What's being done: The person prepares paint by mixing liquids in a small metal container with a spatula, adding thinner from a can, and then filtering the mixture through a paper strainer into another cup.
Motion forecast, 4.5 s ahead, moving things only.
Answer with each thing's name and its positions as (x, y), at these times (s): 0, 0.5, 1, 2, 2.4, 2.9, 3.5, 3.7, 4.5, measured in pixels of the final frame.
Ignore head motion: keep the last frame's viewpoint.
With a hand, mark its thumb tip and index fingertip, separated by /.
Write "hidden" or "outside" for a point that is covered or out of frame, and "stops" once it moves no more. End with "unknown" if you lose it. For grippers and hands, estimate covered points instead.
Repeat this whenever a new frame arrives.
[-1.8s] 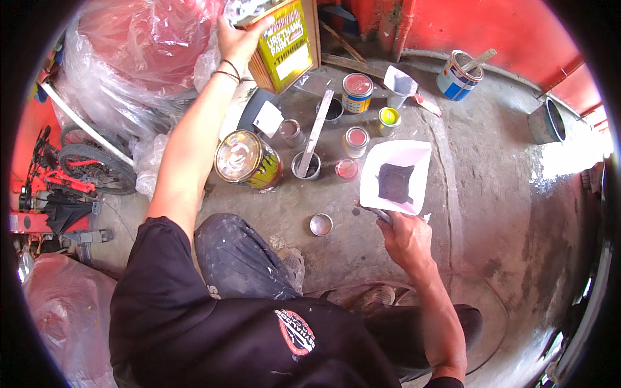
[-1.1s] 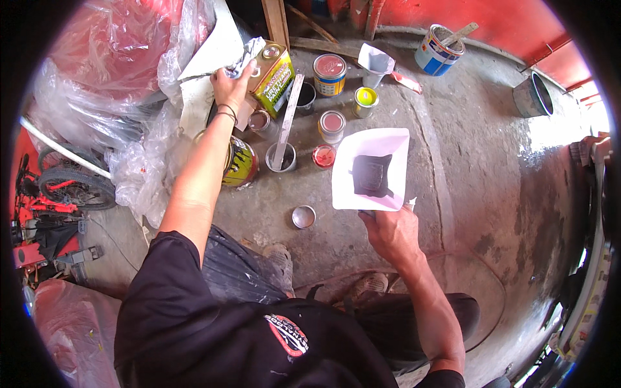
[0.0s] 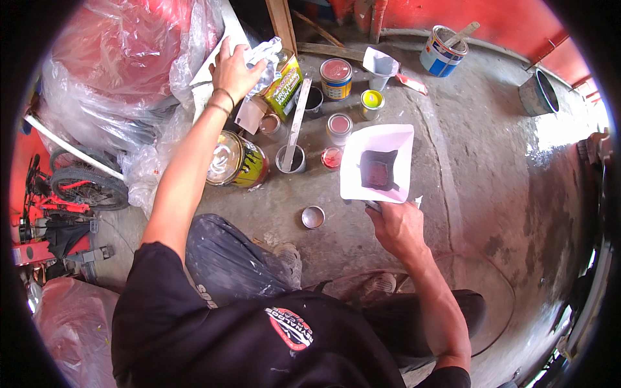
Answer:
crumpled white-blue rag: (264, 60) (258, 71) stops
paint-stained paper strainer: (376, 165) (364, 165) (362, 165) (384, 182) (378, 178) (368, 176) (374, 174) (371, 173) (412, 153)
spray gun with metal cup: (375, 206) (365, 207) (373, 211) (380, 223) (375, 222) (373, 223) (362, 197) (359, 196) (369, 179)
left hand: (265, 65)/(248, 54) (331, 185)/(326, 161) (381, 196)/(369, 169) (383, 211)/(364, 162) (376, 207)/(360, 161) (376, 209)/(362, 165) (376, 207)/(360, 161) (374, 208)/(361, 164) (376, 202)/(357, 158)
right hand: (371, 211)/(373, 201) (366, 216)/(370, 204) (370, 218)/(375, 208) (400, 158)/(404, 158) (397, 158)/(404, 161) (386, 154)/(393, 157) (391, 154)/(389, 147) (392, 153)/(388, 147) (428, 131)/(425, 121)

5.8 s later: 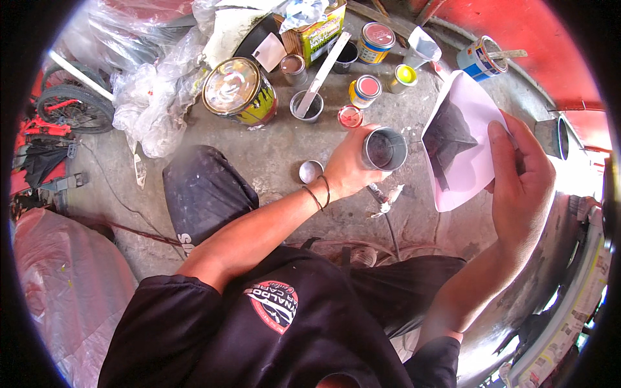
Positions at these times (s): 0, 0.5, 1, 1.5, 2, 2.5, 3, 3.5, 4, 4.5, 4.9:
paint-stained paper strainer: (460, 140) (462, 142) (391, 138) (397, 133) (412, 143) (404, 138) (401, 131) (387, 133) (360, 122) (308, 97) (286, 87)
spray gun with metal cup: (384, 152) (383, 154) (383, 182) (372, 157) (374, 154) (374, 152) (373, 152) (370, 155) (367, 152) (370, 141) (343, 158)
left hand: (386, 174)/(382, 130) (384, 175)/(378, 132) (391, 172)/(384, 127) (388, 172)/(381, 125) (388, 173)/(381, 126) (387, 174)/(380, 126) (384, 173)/(378, 126) (383, 174)/(377, 128) (382, 169)/(372, 127) (375, 163)/(357, 120) (349, 179)/(327, 138)
right hand: (494, 128)/(490, 114) (500, 130)/(495, 116) (433, 128)/(427, 122) (438, 121)/(432, 115) (438, 123)/(433, 118) (437, 119)/(431, 114) (432, 121)/(427, 114) (426, 122)/(422, 118) (420, 116)/(415, 111) (411, 102)/(407, 98) (354, 82)/(353, 79)

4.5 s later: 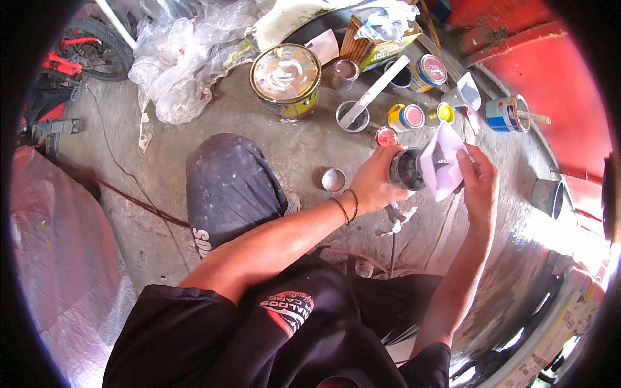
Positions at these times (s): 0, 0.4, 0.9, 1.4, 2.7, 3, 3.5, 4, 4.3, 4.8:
paint-stained paper strainer: (443, 162) (376, 110) (352, 107) (352, 107) (352, 107) (344, 90) (355, 88) (360, 82) (367, 80) (359, 68)
spray gun with metal cup: (408, 172) (381, 182) (388, 191) (392, 195) (390, 186) (384, 180) (382, 176) (384, 175) stops
long flat mixing spatula: (375, 91) (375, 91) (375, 91) (375, 91) (377, 83) (373, 75) (378, 77) (382, 76) (390, 82) (385, 80)
left hand: (407, 194)/(401, 148) (381, 202)/(370, 157) (385, 212)/(381, 163) (389, 216)/(387, 164) (390, 210)/(386, 160) (381, 199)/(377, 154) (378, 196)/(373, 152) (381, 195)/(375, 151) stops
right hand: (459, 152)/(454, 145) (406, 110)/(403, 105) (408, 107)/(405, 106) (389, 91)/(392, 95) (391, 82)/(384, 80) (384, 76)/(379, 74) (386, 80)/(383, 77) (392, 78)/(387, 74) (391, 84)/(388, 87) (387, 89)/(388, 89)

